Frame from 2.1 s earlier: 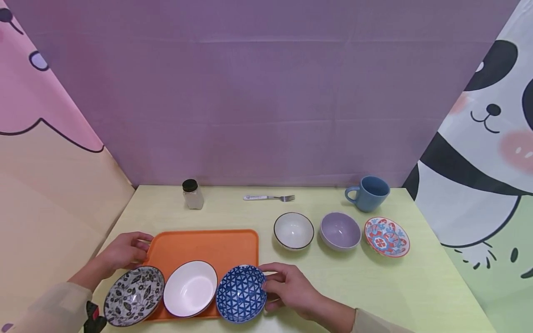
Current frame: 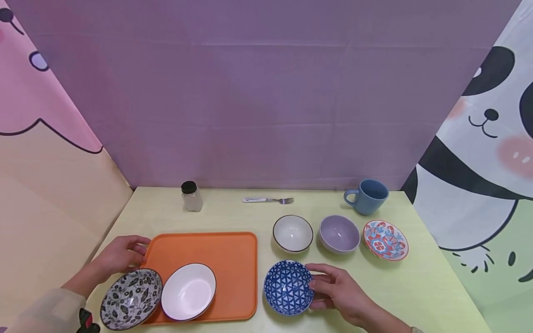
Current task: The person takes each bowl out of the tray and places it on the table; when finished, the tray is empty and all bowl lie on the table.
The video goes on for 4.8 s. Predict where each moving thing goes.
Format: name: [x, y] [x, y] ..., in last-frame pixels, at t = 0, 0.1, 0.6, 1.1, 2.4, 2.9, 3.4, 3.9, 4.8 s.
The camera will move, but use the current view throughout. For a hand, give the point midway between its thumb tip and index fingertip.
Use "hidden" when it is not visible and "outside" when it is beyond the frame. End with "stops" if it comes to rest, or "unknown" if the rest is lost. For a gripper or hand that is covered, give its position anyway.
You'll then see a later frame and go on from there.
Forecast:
right hand: [298, 272] [298, 272] [298, 273] [299, 276] [257, 252] [220, 264] [204, 275] [200, 278] [201, 277]

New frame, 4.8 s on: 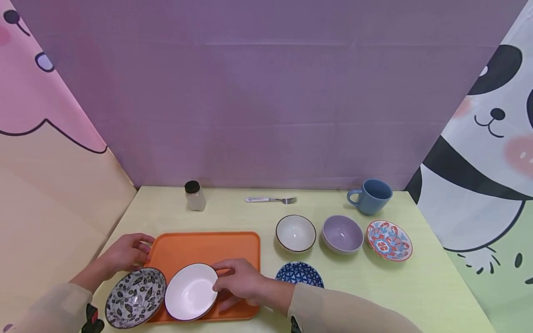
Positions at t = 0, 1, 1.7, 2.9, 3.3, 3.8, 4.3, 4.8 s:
wide white bowl with dark rim: [192, 291] [201, 282] [233, 265] [314, 262] [335, 267] [351, 275] [353, 286] [354, 289]
right hand: [204, 276] [216, 265] [246, 250] [323, 249] [346, 257] [359, 269] [361, 280] [362, 284]

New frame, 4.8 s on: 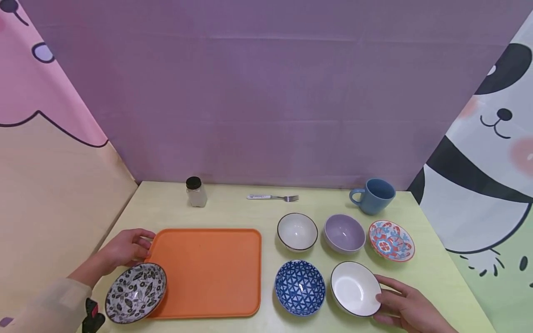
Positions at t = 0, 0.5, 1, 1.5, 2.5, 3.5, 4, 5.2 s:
right hand: [363, 284] [364, 284] [363, 268] [320, 246] [214, 257] [164, 276] [155, 279] [156, 285]

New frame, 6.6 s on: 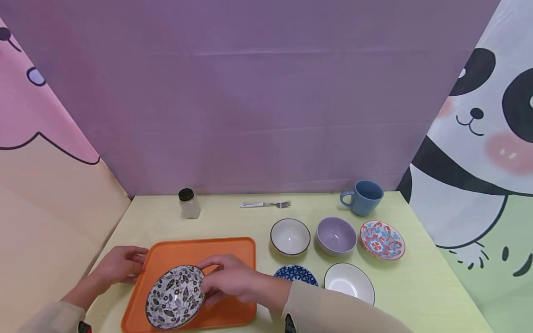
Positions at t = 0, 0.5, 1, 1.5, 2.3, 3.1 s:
black and white floral bowl: [176, 297] [196, 282] [226, 266] [264, 250] [336, 245] [390, 263]
right hand: [192, 275] [212, 262] [240, 250] [276, 237] [343, 238] [396, 258]

